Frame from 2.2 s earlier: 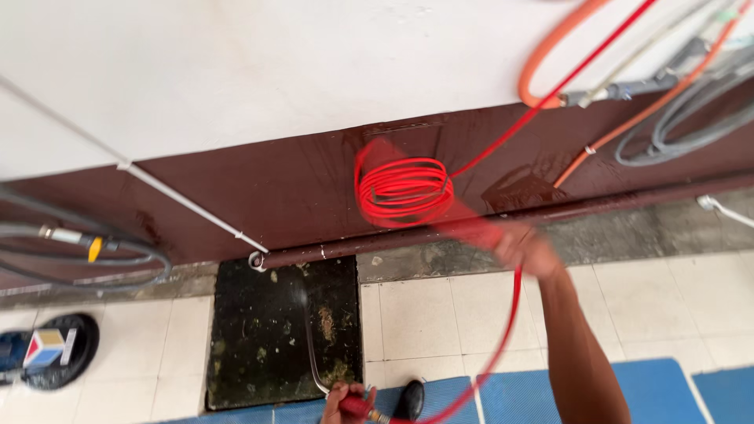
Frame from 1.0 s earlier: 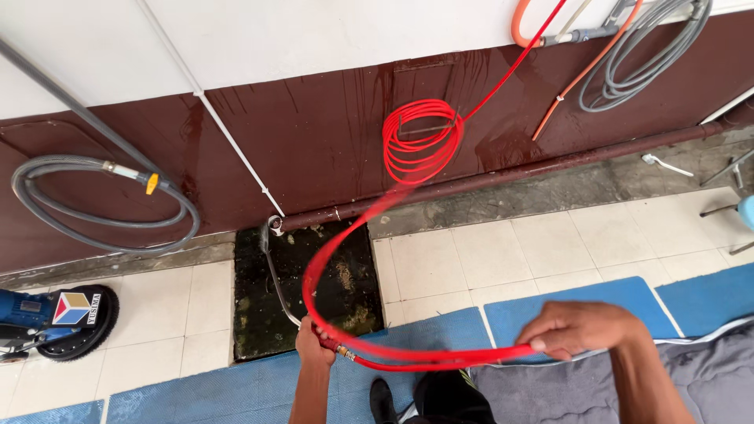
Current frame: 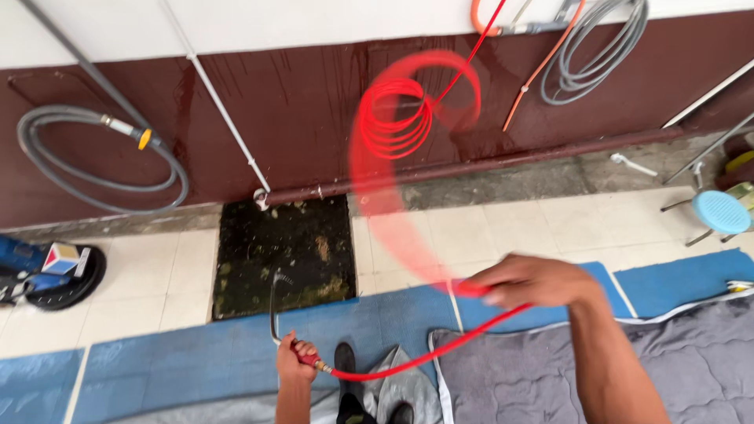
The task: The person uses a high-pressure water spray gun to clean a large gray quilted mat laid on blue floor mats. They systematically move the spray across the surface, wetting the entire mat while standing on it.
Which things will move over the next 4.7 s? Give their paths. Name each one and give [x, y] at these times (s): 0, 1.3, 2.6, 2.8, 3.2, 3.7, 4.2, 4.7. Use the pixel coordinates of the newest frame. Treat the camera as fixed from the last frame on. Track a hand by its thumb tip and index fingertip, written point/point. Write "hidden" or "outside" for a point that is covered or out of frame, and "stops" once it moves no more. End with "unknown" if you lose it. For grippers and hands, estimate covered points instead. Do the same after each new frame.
spray gun with red handle and metal wand: [277, 339] [279, 318] [466, 323] [460, 291] [369, 246] [281, 291] [301, 287] [274, 308]
red high-pressure hose: [383, 212] [466, 240] [448, 230] [451, 220] [450, 225] [428, 204] [403, 228] [429, 253]
left hand: [291, 325]/[291, 338] [292, 310]/[294, 320] [478, 325]/[475, 344] [467, 295]/[463, 305] [385, 244]/[387, 254] [291, 286]/[297, 295] [310, 282]/[319, 292] [277, 291]/[273, 302]
right hand: [510, 293]/[492, 282] [448, 369]/[451, 373] [424, 359]/[424, 360] [420, 361]/[413, 341] [481, 357]/[462, 350] [434, 269]/[429, 272] [543, 407]/[532, 395] [618, 344]/[598, 326]

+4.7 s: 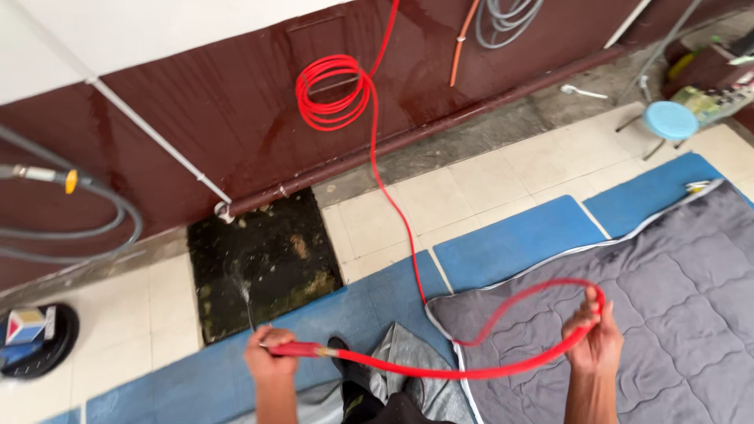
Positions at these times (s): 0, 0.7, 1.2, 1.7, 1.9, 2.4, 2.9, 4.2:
spray gun with red handle and metal wand: [264, 344] [193, 393] [179, 341] [252, 311] [299, 311] [369, 302] [463, 307] [585, 297]
red high-pressure hose: [412, 247] [429, 208] [387, 234] [387, 235] [376, 229] [350, 182] [333, 265] [420, 273]
left hand: [263, 326]/[262, 338] [159, 403]/[168, 376] [180, 332]/[188, 321] [238, 320]/[244, 303] [282, 316]/[286, 305] [330, 301]/[368, 309] [299, 325]/[300, 328] outside
right hand: [615, 298]/[594, 285] [500, 241]/[483, 242] [443, 273]/[436, 276] [303, 389]/[299, 404] [308, 327]/[288, 338] [381, 304]/[382, 306] [460, 309]/[463, 317] [615, 341]/[618, 331]

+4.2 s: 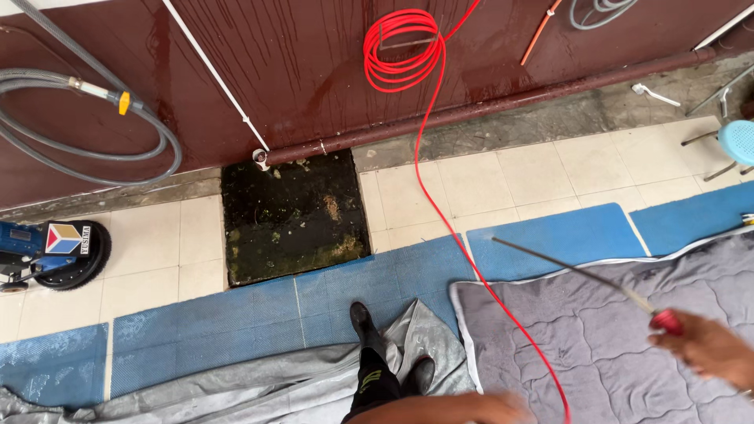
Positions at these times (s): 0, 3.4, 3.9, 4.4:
spray gun with red handle and metal wand: [624, 292] [355, 270] [368, 288] [443, 332]
red high-pressure hose: [457, 238] [425, 173] [414, 179] [416, 193]
left hand: [503, 402]/[507, 407] outside [303, 233]/[329, 236] [317, 279]/[319, 272]
right hand: [648, 340]/[652, 331] [339, 271]/[328, 284] [355, 289]/[345, 296] [424, 345]/[418, 356]

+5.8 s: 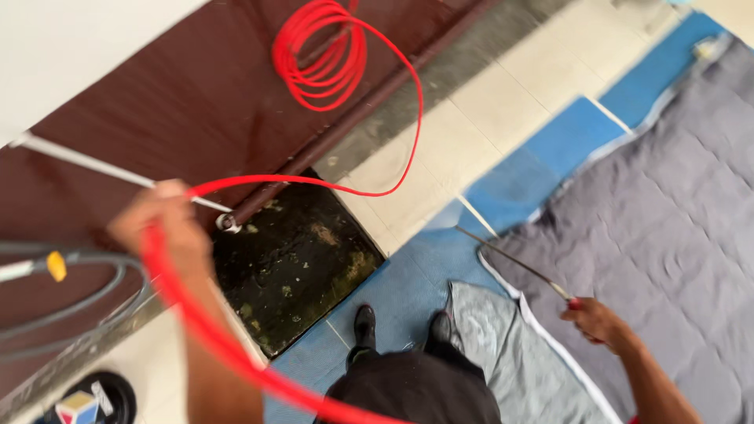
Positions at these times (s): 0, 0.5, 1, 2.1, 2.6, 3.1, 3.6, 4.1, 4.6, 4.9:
spray gun with red handle and metal wand: [548, 283] [467, 220] [485, 228] outside outside outside outside outside outside outside
red high-pressure hose: [277, 178] [149, 288] [215, 367] [575, 338] [720, 266] outside outside outside outside outside
left hand: [165, 184]/[173, 213] outside outside [591, 322]/[561, 316] [735, 258]/[707, 250] outside outside outside outside outside
right hand: [561, 314]/[575, 318] [481, 247]/[493, 250] [502, 264]/[510, 269] outside outside outside outside outside outside outside

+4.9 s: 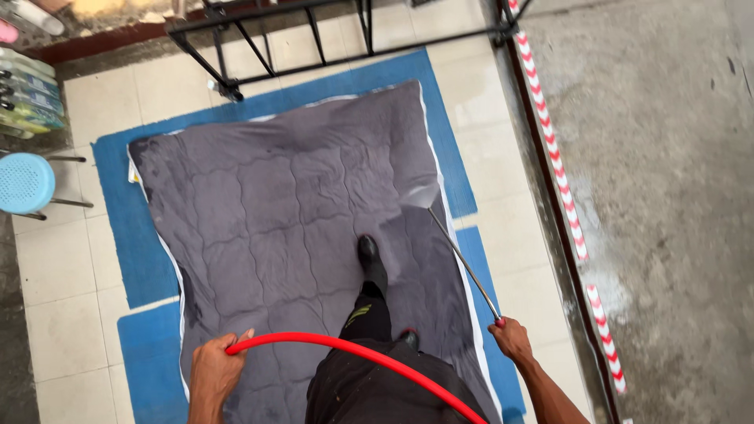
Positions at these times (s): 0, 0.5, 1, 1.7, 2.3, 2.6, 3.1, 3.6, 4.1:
spray gun with red handle and metal wand: [477, 283] [481, 174] [501, 108] [373, 80] [460, 65] [376, 75] [429, 72] [481, 55] [361, 71]
red high-pressure hose: [259, 340] [260, 272] [298, 216] [315, 219] [322, 203] [324, 234] [330, 223] [328, 209] [326, 243]
left hand: [252, 332]/[232, 350] [253, 259]/[236, 283] [291, 205]/[281, 223] [301, 208]/[304, 230] [312, 194]/[311, 215] [310, 223]/[310, 245] [315, 216]/[317, 236] [318, 198]/[315, 221] [312, 236]/[318, 258]
right hand: [487, 324]/[494, 334] [494, 213]/[502, 220] [532, 121]/[537, 122] [407, 77]/[413, 76] [488, 67]/[497, 68] [407, 71]/[414, 71] [459, 66]/[464, 69] [507, 54]/[519, 56] [398, 70]/[406, 66]

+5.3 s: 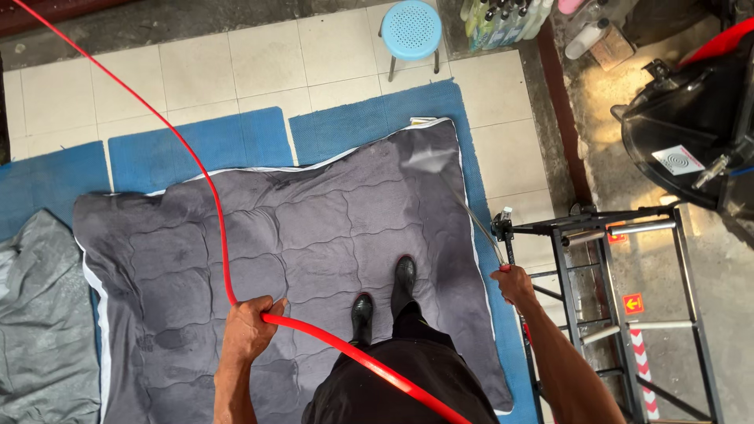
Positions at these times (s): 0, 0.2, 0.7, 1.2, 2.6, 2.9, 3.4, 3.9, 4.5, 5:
spray gun with red handle and metal wand: [489, 239] [497, 233] [508, 209] [515, 195] [461, 183] [457, 179] [465, 170] [498, 150] [422, 127] [503, 114]
red high-pressure hose: [280, 320] [295, 314] [316, 303] [332, 298] [339, 294] [338, 288] [348, 276] [377, 265] [372, 257] [355, 238]
left hand: [283, 302]/[261, 323] [298, 294]/[276, 313] [317, 284]/[297, 305] [332, 279]/[315, 300] [334, 274]/[322, 297] [335, 271]/[323, 293] [344, 259]/[331, 280] [373, 250]/[362, 264] [364, 243]/[355, 258] [351, 227]/[343, 238]
right hand: [492, 273]/[495, 281] [498, 268]/[501, 275] [510, 247]/[513, 254] [520, 234]/[521, 239] [482, 211]/[489, 215] [480, 210]/[488, 212] [487, 195]/[494, 196] [533, 163]/[537, 165] [451, 131]/[450, 130] [532, 121]/[538, 122]

